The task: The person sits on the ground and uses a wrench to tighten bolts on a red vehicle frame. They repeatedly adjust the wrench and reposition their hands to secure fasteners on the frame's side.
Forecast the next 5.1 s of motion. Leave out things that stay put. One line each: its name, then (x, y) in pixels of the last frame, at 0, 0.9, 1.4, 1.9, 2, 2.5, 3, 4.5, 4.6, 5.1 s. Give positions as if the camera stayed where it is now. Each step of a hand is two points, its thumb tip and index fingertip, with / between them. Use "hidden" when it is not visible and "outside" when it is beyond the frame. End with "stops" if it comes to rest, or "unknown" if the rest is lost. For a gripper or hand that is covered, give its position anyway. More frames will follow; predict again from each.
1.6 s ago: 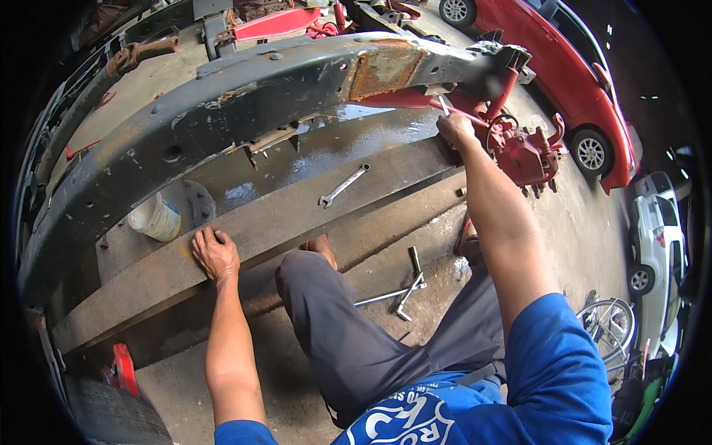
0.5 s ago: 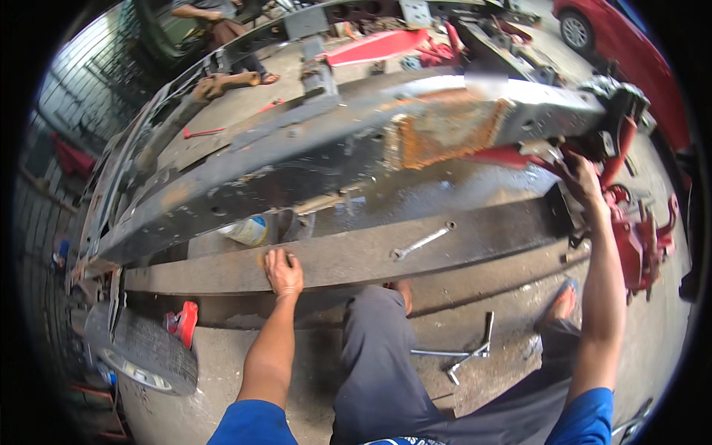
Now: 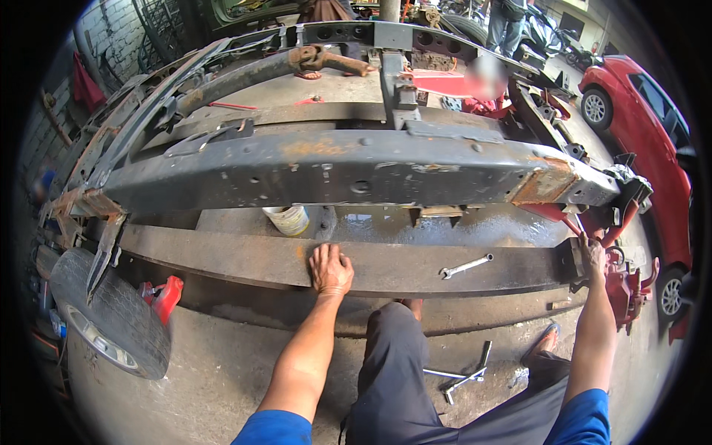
large silver combination wrench: (576, 229) (568, 224) (575, 217) (580, 226) (577, 225) (563, 221) (560, 216) (566, 206) (566, 204) (574, 215)
left hand: (342, 256)/(337, 252) (328, 253)/(325, 250) (320, 252)/(317, 247) (327, 253)/(324, 250) (330, 253)/(326, 250) (330, 252)/(325, 248) (319, 250)/(317, 245) (313, 249)/(310, 243) (313, 249)/(311, 243) (320, 250)/(318, 245)
right hand: (583, 239)/(587, 240) (566, 223)/(566, 220) (567, 220)/(570, 216) (578, 226)/(580, 234) (578, 226)/(580, 237) (559, 221)/(561, 224) (559, 230)/(559, 223) (563, 209)/(565, 199) (564, 209)/(566, 199) (573, 221)/(576, 220)

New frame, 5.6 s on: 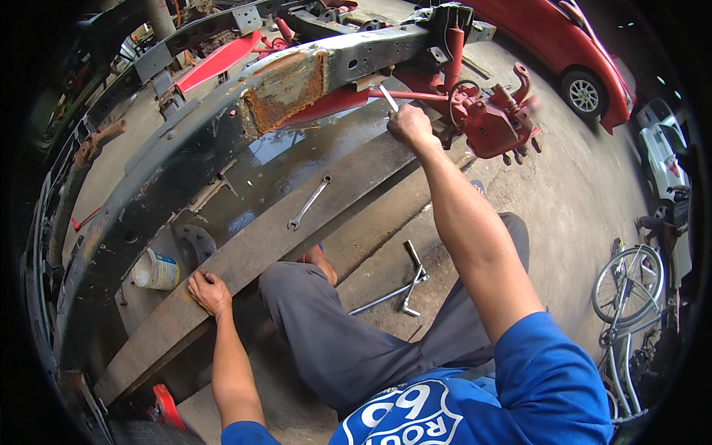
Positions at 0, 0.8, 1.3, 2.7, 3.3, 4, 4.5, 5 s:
large silver combination wrench: (393, 103) (365, 108) (382, 105) (387, 86) (397, 109) (392, 111) (373, 119) (383, 118)
left hand: (207, 275)/(202, 275) (203, 280)/(199, 278) (294, 207)/(292, 196) (346, 174)/(335, 174) (356, 114)/(356, 111) (367, 95)/(373, 87) (360, 93)/(377, 86) (372, 96)/(370, 92)
right hand: (390, 110)/(401, 120) (364, 98)/(356, 108) (386, 110)/(385, 116) (391, 90)/(393, 85) (408, 125)/(411, 144) (406, 125)/(407, 146) (375, 132)/(371, 149) (397, 135)/(395, 152)

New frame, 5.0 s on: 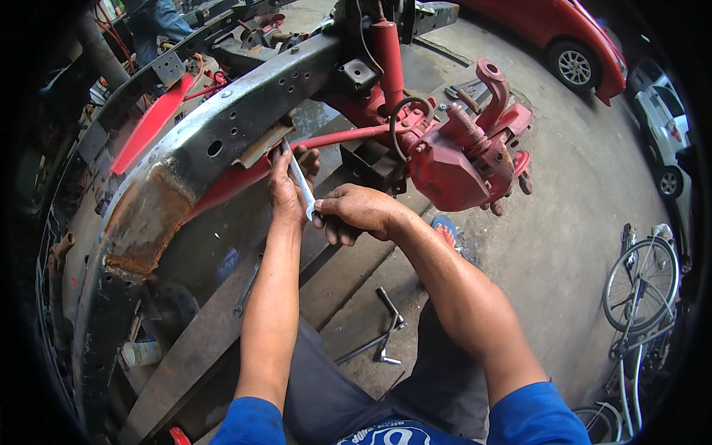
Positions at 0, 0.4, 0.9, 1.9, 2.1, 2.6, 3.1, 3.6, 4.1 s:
large silver combination wrench: (300, 181) (313, 175) (333, 138) (334, 140) (306, 178) (299, 183) (322, 160) (327, 139) (288, 185)
right hand: (314, 209)/(316, 230) (331, 197)/(335, 217) (370, 131)/(370, 129) (368, 140)/(369, 146) (315, 194)/(323, 204) (307, 207)/(311, 224) (345, 168)/(346, 184) (362, 133)/(357, 136) (296, 202)/(306, 217)

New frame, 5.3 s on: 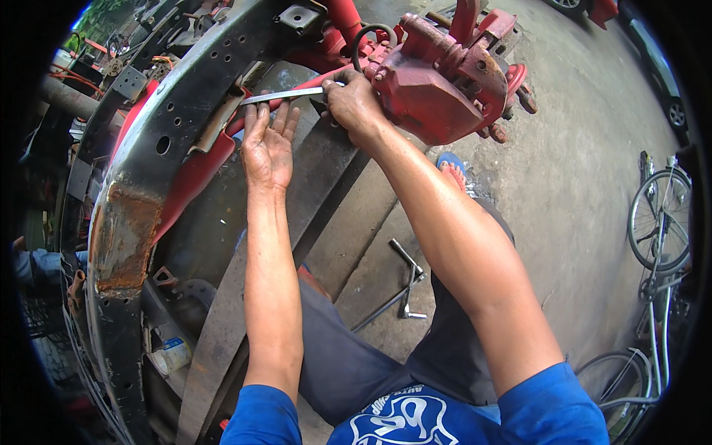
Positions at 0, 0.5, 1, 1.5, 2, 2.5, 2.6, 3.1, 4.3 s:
large silver combination wrench: (290, 93) (275, 133) (261, 149) (284, 104) (286, 94) (259, 152) (267, 148) (286, 101) (242, 164)
left hand: (260, 110)/(262, 94) (239, 113)/(246, 97) (243, 115)/(250, 105) (252, 114)/(255, 104) (248, 114)/(253, 101) (241, 115)/(256, 106) (245, 116)/(262, 108) (260, 102)/(273, 91) (228, 136)/(247, 143)
right hand: (324, 81)/(323, 86) (295, 143)/(303, 152) (276, 170)/(283, 192) (315, 102)/(320, 114) (323, 84)/(325, 87) (275, 170)/(284, 189) (287, 162)/(296, 180) (317, 87)/(316, 95) (247, 172)/(261, 179)

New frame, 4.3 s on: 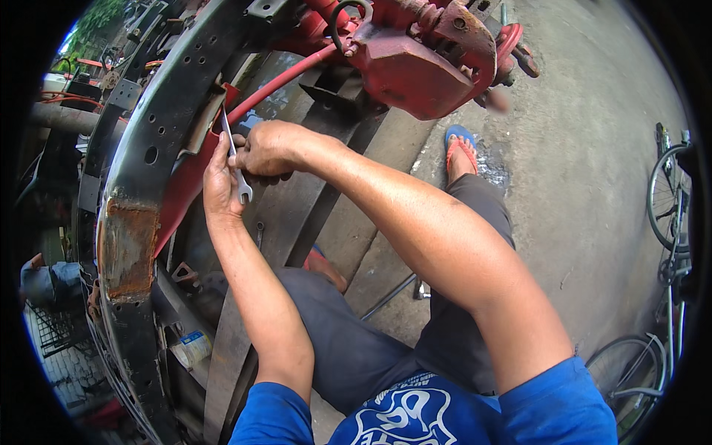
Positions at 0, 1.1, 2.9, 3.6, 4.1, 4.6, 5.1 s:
large silver combination wrench: (235, 159) (232, 164) (291, 86) (284, 68) (231, 162) (266, 132) (267, 119)
left hand: (218, 134)/(239, 138) (230, 289)/(228, 287) (234, 292)/(231, 294) (233, 295)/(231, 296) (233, 294)/(230, 295) (235, 292)/(234, 295) (237, 290)/(236, 293)
right hand: (239, 167)/(256, 171) (222, 124)/(228, 120) (265, 95)/(268, 90) (257, 91)/(251, 83) (221, 137)/(230, 121) (240, 100)/(243, 95) (242, 98)/(246, 99)

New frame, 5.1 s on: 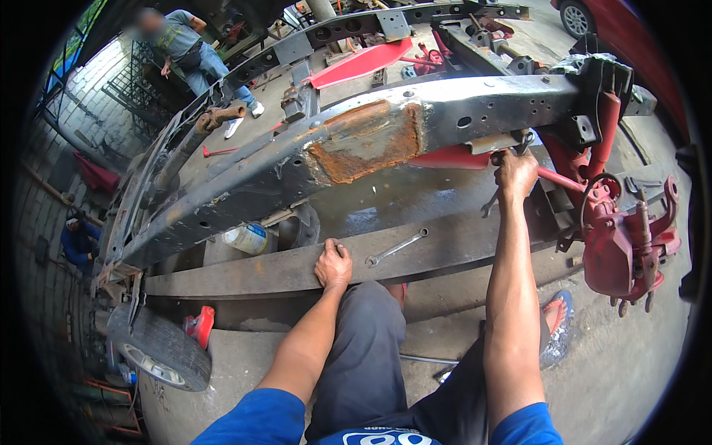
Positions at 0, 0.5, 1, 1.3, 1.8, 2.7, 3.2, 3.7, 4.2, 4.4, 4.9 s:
large silver combination wrench: (504, 178) (505, 174) (507, 170) (507, 158) (502, 170) stops

